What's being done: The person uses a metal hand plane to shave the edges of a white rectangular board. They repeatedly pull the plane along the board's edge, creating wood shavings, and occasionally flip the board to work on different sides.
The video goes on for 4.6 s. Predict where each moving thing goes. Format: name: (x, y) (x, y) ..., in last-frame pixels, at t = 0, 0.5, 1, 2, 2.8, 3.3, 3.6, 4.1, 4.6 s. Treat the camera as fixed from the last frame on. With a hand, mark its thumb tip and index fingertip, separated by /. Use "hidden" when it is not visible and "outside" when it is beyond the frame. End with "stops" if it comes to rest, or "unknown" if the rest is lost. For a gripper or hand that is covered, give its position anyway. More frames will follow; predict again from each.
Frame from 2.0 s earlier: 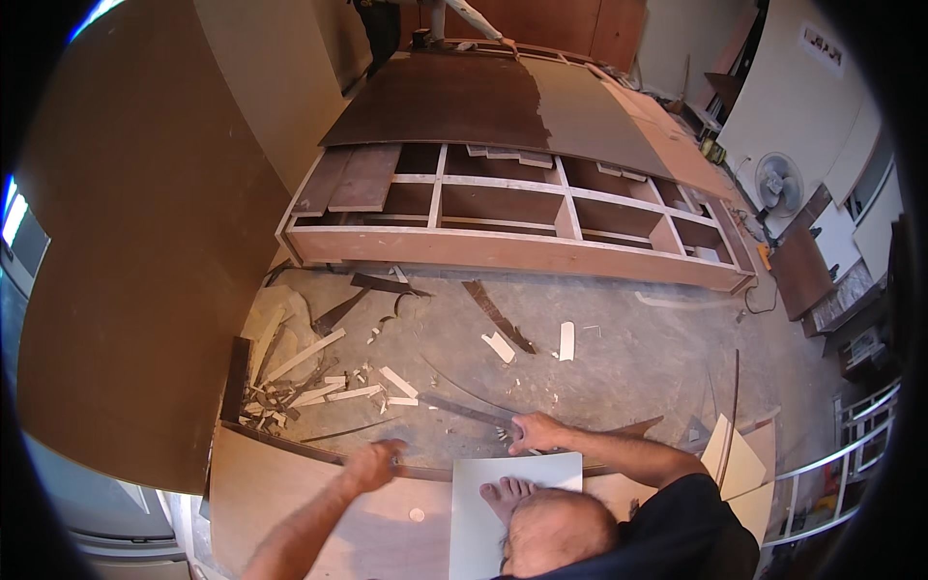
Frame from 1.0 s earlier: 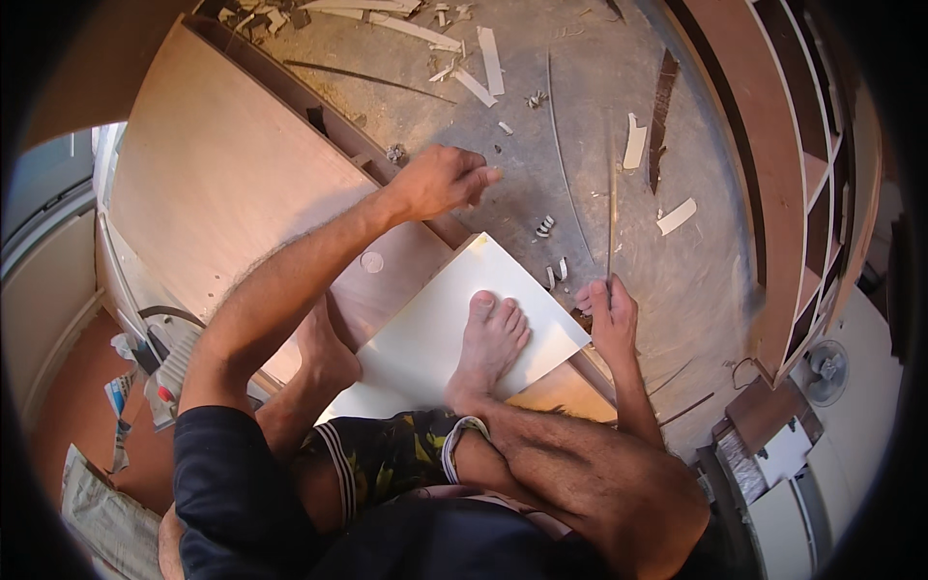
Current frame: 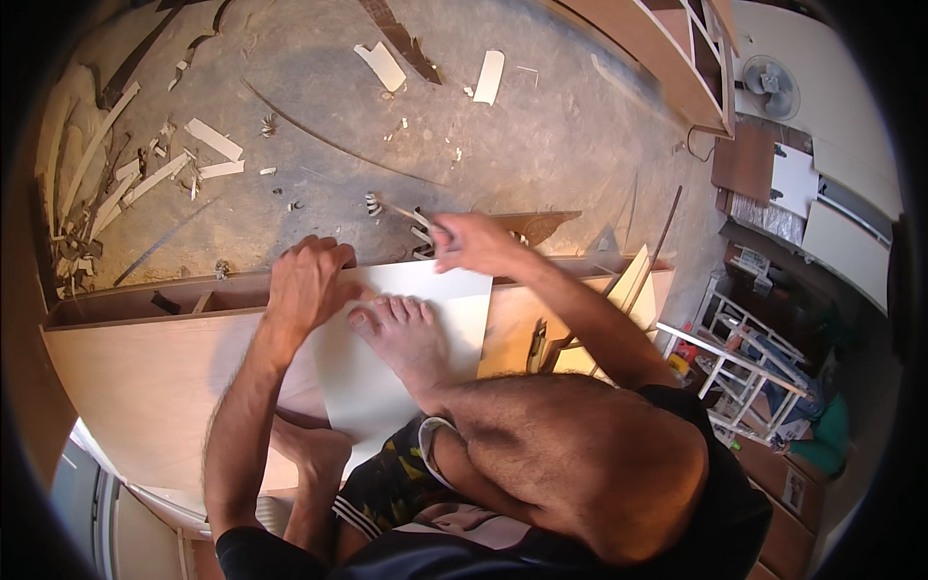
long flat metal file: (410, 219) (461, 187) (508, 166) (385, 203) (377, 213) (377, 211) stops
left hand: (356, 290)/(345, 265) (358, 290)/(365, 264) (257, 260)/(252, 226) (325, 277)/(313, 268) (315, 273)/(309, 265) (315, 263)/(306, 265) (321, 267)/(308, 266) (301, 262)/(294, 273) (255, 256)/(257, 271)
right hand: (437, 270)/(450, 246) (491, 257)/(508, 238) (527, 218)/(544, 209) (434, 235)/(459, 218) (428, 248)/(454, 232) (427, 249)/(453, 234) (424, 249)/(451, 234) stops

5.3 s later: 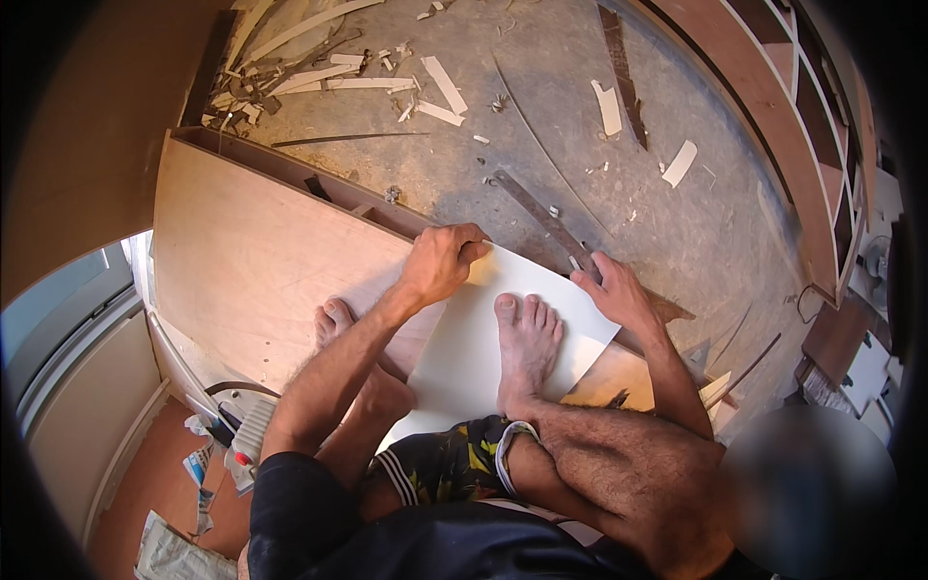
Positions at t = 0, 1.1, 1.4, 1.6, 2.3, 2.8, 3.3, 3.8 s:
left hand: (483, 247)/(480, 241) (484, 246)/(476, 241) (481, 243)/(471, 241) (477, 243)/(467, 241) (496, 244)/(482, 241) (490, 237)/(474, 235) (457, 181)/(444, 198) (497, 246)/(486, 238)
right hand: (574, 277)/(594, 270) (567, 274)/(586, 259) (567, 273)/(587, 260) (569, 273)/(589, 267) (569, 273)/(586, 259) (567, 272)/(587, 265) (569, 270)/(588, 263) (568, 259)/(588, 258)

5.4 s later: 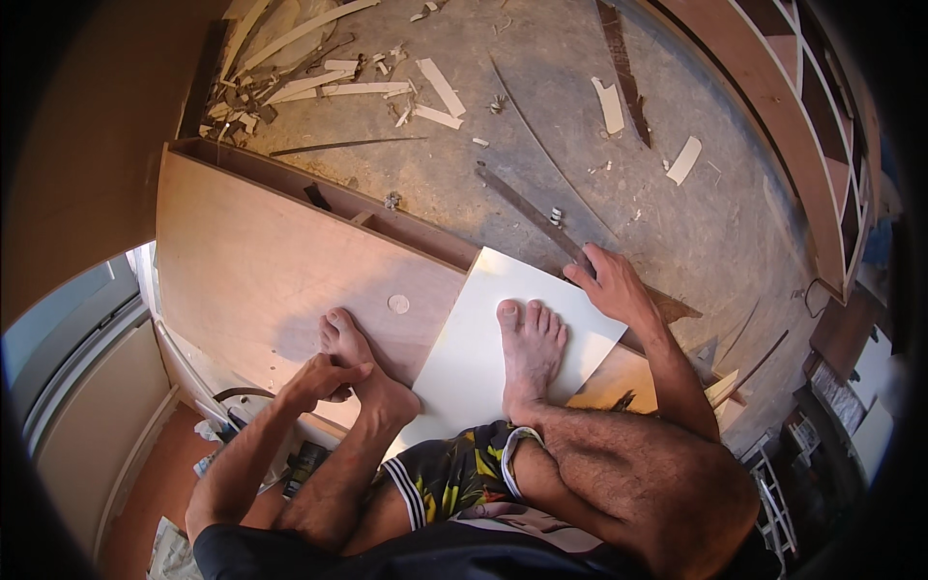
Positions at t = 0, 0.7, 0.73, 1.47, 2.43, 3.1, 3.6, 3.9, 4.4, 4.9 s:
long flat metal file: (535, 216) (535, 206) (532, 210) (527, 259) (522, 258) (519, 255) (517, 255) (517, 255) (526, 221) (539, 191)
left hand: (366, 369)/(350, 383) (485, 261)/(480, 247) (488, 260)/(483, 248) (467, 241)/(475, 242) (469, 242)/(493, 244) (470, 246)/(498, 243) (470, 244)/(498, 242) (468, 241)/(492, 244) (456, 198)/(456, 171) (486, 258)/(483, 253)
right hand: (568, 269)/(589, 264) (582, 270)/(575, 249) (583, 270)/(577, 246) (581, 296)/(575, 276) (585, 293)/(573, 269) (581, 289)/(578, 272) (580, 285)/(579, 271) (576, 285)/(575, 271) (587, 260)/(589, 247) (596, 245)/(603, 238)

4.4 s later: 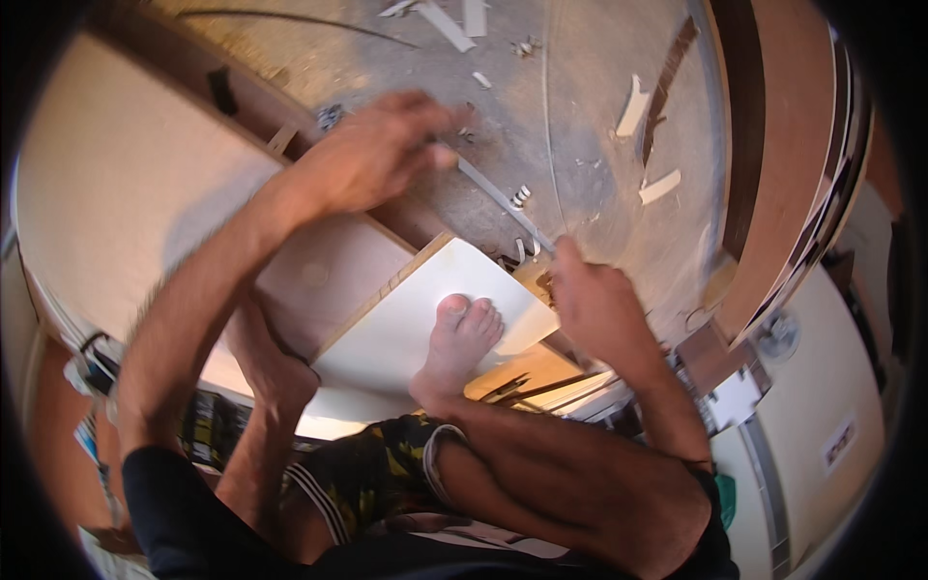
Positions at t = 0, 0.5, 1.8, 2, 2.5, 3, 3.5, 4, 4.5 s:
long flat metal file: (502, 200) (534, 174) (482, 258) (483, 260) (479, 259) (479, 253) (479, 259) (464, 254) (480, 260)
left hand: (438, 150)/(450, 113) (452, 243)/(448, 233) (442, 217)/(432, 213) (442, 219)/(431, 220) (431, 223)/(436, 227) (437, 217)/(444, 224) (437, 224)/(444, 236) (422, 227)/(435, 228) (439, 225)/(445, 234)
right hand: (560, 275)/(566, 261) (576, 264)/(584, 257) (543, 313)/(545, 299) (544, 316)/(546, 301) (540, 317)/(548, 302) (537, 308)/(552, 298) (538, 312)/(553, 304) (523, 311)/(532, 298) (535, 320)/(546, 309)

